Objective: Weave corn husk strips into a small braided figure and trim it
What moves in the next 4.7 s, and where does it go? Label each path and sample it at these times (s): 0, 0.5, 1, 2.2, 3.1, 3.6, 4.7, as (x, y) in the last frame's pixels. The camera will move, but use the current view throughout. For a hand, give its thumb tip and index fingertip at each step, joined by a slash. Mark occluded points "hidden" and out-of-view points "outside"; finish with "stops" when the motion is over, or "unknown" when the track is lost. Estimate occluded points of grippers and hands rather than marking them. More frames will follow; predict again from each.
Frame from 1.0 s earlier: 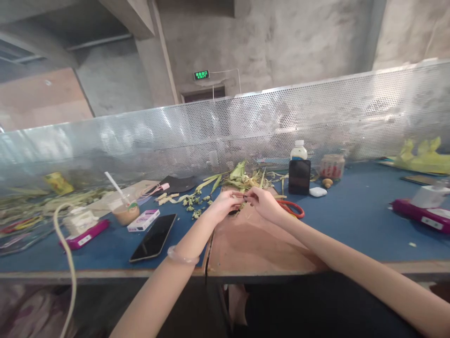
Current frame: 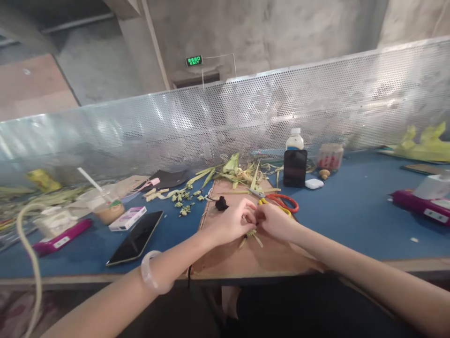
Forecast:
left hand: (254, 227)/(258, 212) (253, 226)/(254, 215) (255, 228)/(257, 217) (254, 228)/(250, 217) (252, 228)/(254, 214) (253, 227)/(253, 219) (253, 229)/(256, 219)
right hand: (263, 223)/(256, 225) (263, 221)/(258, 224) (266, 229)/(263, 232) (258, 231)/(257, 238) (260, 229)/(261, 233) (262, 229)/(263, 234) (259, 227)/(258, 230)

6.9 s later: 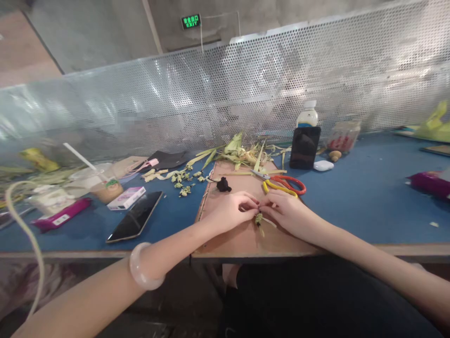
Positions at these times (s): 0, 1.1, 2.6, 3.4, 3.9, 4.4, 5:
left hand: (258, 211)/(259, 212) (256, 211)/(257, 208) (256, 208)/(257, 206) (254, 206)/(255, 205) (257, 210)/(257, 200) (252, 204)/(256, 201) (249, 201)/(257, 194)

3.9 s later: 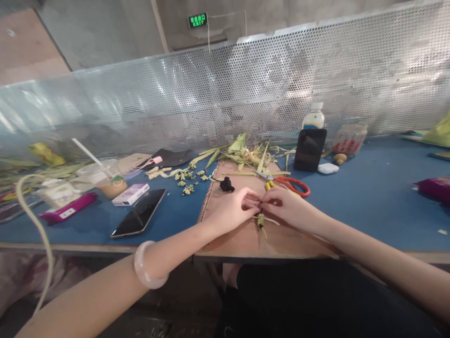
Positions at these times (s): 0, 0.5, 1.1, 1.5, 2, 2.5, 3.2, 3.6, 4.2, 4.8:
left hand: (260, 211)/(261, 200) (255, 204)/(259, 201) (253, 201)/(261, 195) (253, 201)/(259, 203) (249, 202)/(253, 204) (247, 204)/(255, 203) (260, 211)/(255, 211) (261, 210)/(256, 212) (260, 210)/(258, 210) (260, 209)/(260, 207)
right hand: (264, 205)/(261, 211) (262, 207)/(263, 211) (265, 207)/(260, 210) (263, 209)/(259, 212) (254, 210)/(249, 218) (257, 209)/(253, 218) (262, 204)/(260, 208) (262, 203)/(261, 208) (268, 211)/(263, 215) (277, 209)/(268, 211)

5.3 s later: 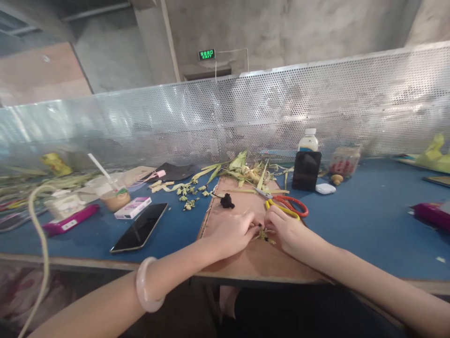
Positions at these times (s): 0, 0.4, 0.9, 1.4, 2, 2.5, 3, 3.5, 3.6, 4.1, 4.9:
right hand: (278, 231)/(268, 231) (269, 222)/(268, 229) (272, 226)/(263, 227) (265, 224)/(260, 225) (268, 226)/(265, 228) (269, 230)/(268, 231) (268, 226)/(259, 218) (268, 232)/(252, 220) (268, 230)/(252, 220) (269, 234)/(249, 220) (263, 231)/(251, 217)

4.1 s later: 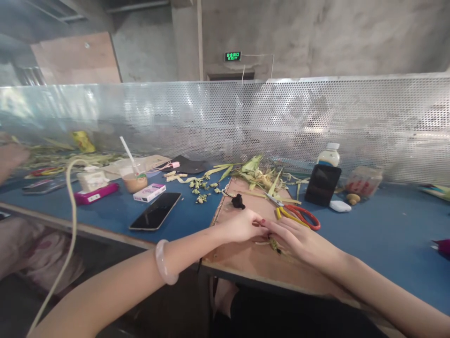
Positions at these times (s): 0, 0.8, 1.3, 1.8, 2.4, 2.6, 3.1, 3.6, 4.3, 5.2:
right hand: (280, 239)/(263, 222) (275, 235)/(264, 219) (278, 235)/(277, 235) (279, 235)/(279, 240) (277, 235)/(275, 238) (278, 235)/(278, 239) (280, 237)/(277, 240) (279, 236)/(279, 240) (281, 231)/(273, 228) (279, 233)/(277, 236)

